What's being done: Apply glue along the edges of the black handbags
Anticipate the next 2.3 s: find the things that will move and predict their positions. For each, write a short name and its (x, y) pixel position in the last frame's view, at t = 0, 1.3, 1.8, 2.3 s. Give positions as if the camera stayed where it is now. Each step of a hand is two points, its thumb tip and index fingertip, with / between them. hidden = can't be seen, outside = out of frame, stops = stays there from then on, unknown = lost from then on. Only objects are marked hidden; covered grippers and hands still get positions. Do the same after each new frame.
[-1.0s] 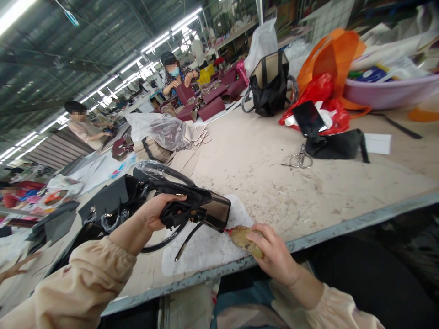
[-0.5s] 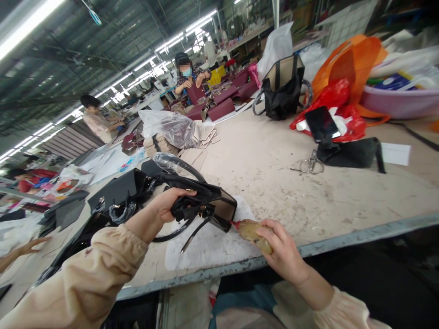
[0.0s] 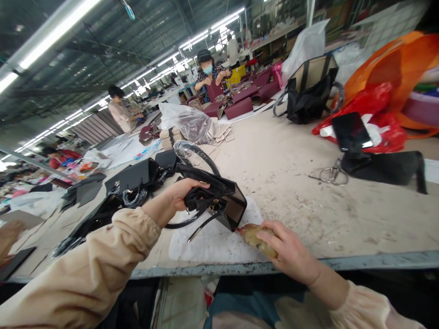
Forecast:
black handbag with tan side panels: (218, 199) (223, 196) stops
glue squeeze bottle with red nozzle: (257, 238) (269, 223) (261, 234) (262, 235)
left hand: (209, 188)/(213, 188) (215, 181)/(221, 183) (219, 179)/(223, 179) (219, 178)/(223, 179)
right hand: (269, 245)/(257, 237) (280, 231)/(269, 223) (276, 239)/(264, 235) (276, 242)/(265, 233)

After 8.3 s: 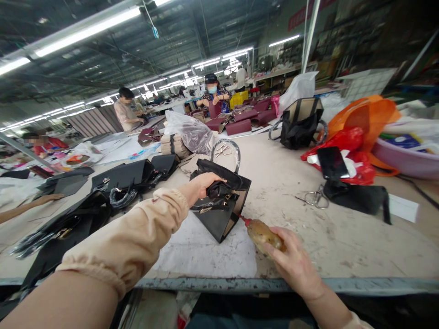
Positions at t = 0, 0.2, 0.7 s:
right hand: (276, 249)/(265, 248) (270, 249)/(260, 248) (268, 252)/(255, 250)

